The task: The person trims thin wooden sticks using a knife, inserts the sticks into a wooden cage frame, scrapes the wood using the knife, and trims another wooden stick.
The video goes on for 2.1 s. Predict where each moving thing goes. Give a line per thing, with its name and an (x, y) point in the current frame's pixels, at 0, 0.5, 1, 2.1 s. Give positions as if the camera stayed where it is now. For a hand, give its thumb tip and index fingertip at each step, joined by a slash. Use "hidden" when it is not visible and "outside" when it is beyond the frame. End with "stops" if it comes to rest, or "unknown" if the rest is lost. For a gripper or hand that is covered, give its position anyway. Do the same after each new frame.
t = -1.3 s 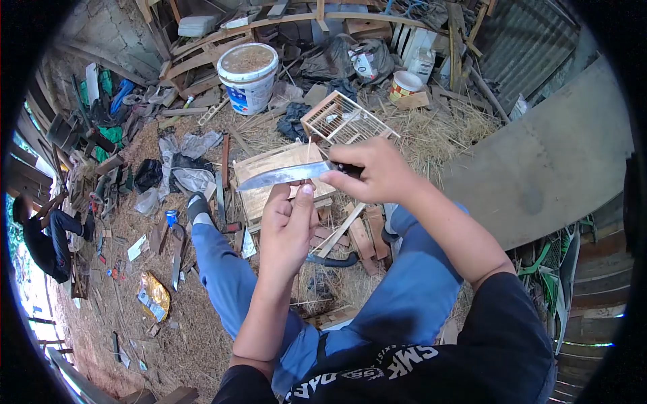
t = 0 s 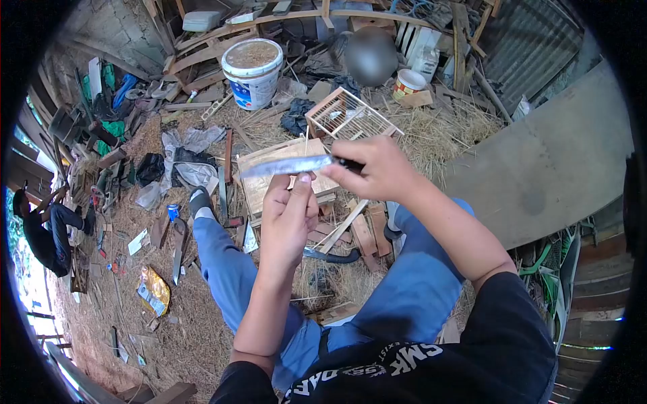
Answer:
left hand: (303, 176)/(311, 193) (307, 175)/(313, 177) (305, 176)/(312, 171) (303, 175)/(313, 180)
right hand: (326, 175)/(332, 161) (326, 171)/(341, 161) stops

